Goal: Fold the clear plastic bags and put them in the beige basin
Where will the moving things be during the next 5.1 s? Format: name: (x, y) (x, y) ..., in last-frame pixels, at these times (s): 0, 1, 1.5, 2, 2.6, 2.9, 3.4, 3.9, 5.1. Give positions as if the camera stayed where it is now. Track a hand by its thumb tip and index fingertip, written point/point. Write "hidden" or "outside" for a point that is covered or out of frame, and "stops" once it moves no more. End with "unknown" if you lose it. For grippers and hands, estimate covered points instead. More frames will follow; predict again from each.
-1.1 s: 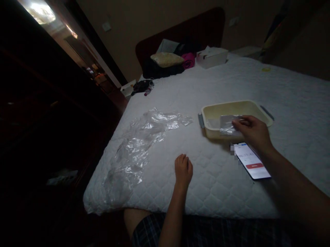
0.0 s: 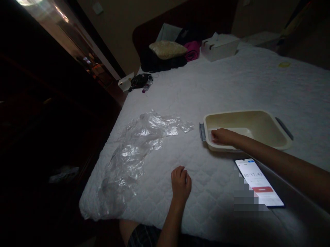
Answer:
small folded clear plastic bag: (212, 136) (219, 138) hidden hidden hidden hidden hidden hidden hidden
unfolded clear plastic bag: (124, 172) (124, 172) (124, 172) (124, 172) (121, 184) (170, 190) (175, 184) (176, 183) (179, 183)
left hand: (186, 175)/(188, 172) (180, 177)/(180, 169) (176, 190)/(176, 180) (128, 198)/(121, 192) (111, 219)/(119, 207) (141, 204)/(149, 202) (159, 184)/(160, 183) (160, 186)/(161, 181) (151, 189)/(162, 182)
right hand: (214, 141)/(214, 140) (190, 175)/(187, 166) (183, 181)/(185, 167) (183, 181)/(186, 167) (183, 181)/(185, 167) (184, 181)/(186, 168) (186, 180)/(185, 168) (183, 181)/(184, 175) (184, 181)/(184, 178)

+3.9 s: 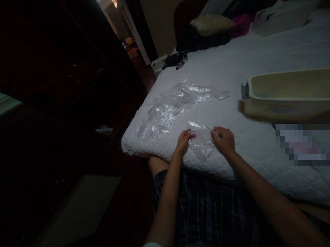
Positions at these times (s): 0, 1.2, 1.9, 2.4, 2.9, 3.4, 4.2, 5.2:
unfolded clear plastic bag: (201, 141) (211, 128) (222, 131) (217, 125) (221, 110) (215, 131) (208, 136) (214, 137)
left hand: (191, 131)/(190, 130) (186, 126)/(194, 126) (205, 117)/(207, 120) (202, 104)/(202, 110) (202, 88)/(201, 99) (204, 113)/(202, 122) (201, 130)/(201, 122) (201, 141)/(200, 131)
right hand: (213, 132)/(212, 131) (225, 109)/(226, 107) (242, 109)/(242, 104) (233, 122)/(236, 107) (233, 91)/(237, 95) (221, 115)/(225, 119) (211, 135)/(209, 124) (229, 135)/(226, 123)

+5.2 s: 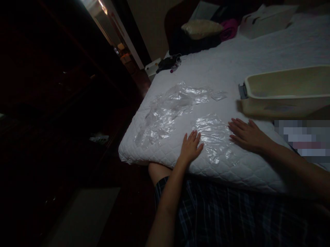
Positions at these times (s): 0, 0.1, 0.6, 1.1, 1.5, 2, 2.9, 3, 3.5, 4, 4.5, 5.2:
left hand: (203, 144)/(201, 134) (203, 145)/(201, 134) (202, 146)/(200, 136) (194, 146)/(199, 142) (193, 144)/(199, 142) (189, 145)/(196, 143) (192, 144)/(196, 142) (194, 143)/(197, 142) (193, 143)/(195, 138) (193, 144)/(194, 135) (196, 147)/(200, 140) (196, 147)/(201, 139)
right hand: (230, 137)/(226, 124) (226, 135)/(222, 123) (204, 149)/(202, 137) (209, 141)/(204, 135) (199, 150)/(198, 151) (198, 153)/(199, 152) (197, 155)/(195, 149) (197, 155)/(195, 148) (199, 145)/(198, 144) (200, 136)/(203, 135) (203, 132)/(206, 129) (207, 134)/(206, 134)

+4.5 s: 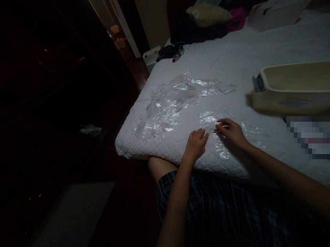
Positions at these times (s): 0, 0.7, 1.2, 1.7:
right hand: (215, 125)/(217, 123) (217, 128)/(215, 128) (219, 130)/(217, 131) (224, 148)/(216, 146)

